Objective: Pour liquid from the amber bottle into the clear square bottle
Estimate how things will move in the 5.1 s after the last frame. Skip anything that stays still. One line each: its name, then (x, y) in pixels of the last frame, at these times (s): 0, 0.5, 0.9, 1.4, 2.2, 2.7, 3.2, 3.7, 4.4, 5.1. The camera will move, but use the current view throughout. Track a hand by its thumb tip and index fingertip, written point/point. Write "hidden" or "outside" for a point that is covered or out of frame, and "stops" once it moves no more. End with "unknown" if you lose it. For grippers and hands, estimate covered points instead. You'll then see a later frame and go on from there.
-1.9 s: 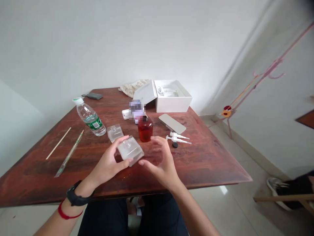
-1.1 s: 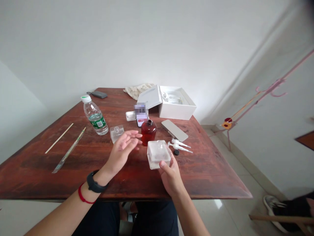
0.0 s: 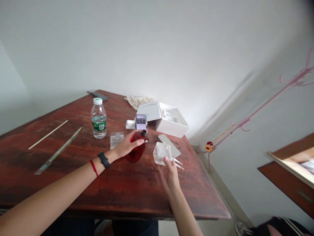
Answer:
clear square bottle: (162, 154) (158, 136) (153, 141) (156, 139) (155, 143) (155, 142) (156, 142) (156, 142) (153, 144) (152, 144)
amber bottle: (138, 147) (133, 149) (134, 150) (133, 147) (133, 145) (134, 147) (134, 146) stops
left hand: (145, 140)/(145, 135) (137, 151)/(141, 140) (139, 160)/(142, 145) (138, 154)/(141, 142) (137, 150)/(139, 138) (139, 156)/(140, 138) (139, 153)/(140, 138) (139, 151)/(138, 135) (138, 149)/(135, 130) (136, 151)/(135, 137)
right hand: (164, 156)/(167, 147) (160, 139)/(160, 130) (155, 144)/(154, 136) (159, 143)/(159, 133) (160, 145)/(156, 137) (160, 144)/(156, 138) (162, 144)/(158, 136) (162, 145)/(157, 138) (158, 148)/(156, 136) (154, 150)/(154, 137)

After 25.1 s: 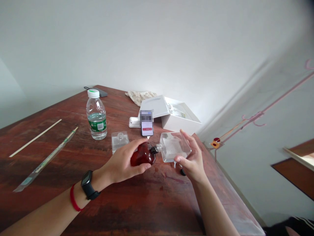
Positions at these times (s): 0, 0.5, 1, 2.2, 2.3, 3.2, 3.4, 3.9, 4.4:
right hand: (174, 157)/(180, 132) (174, 156)/(181, 132) (174, 158)/(181, 131) (174, 156)/(180, 132) (175, 156)/(180, 132) (173, 152)/(178, 125) stops

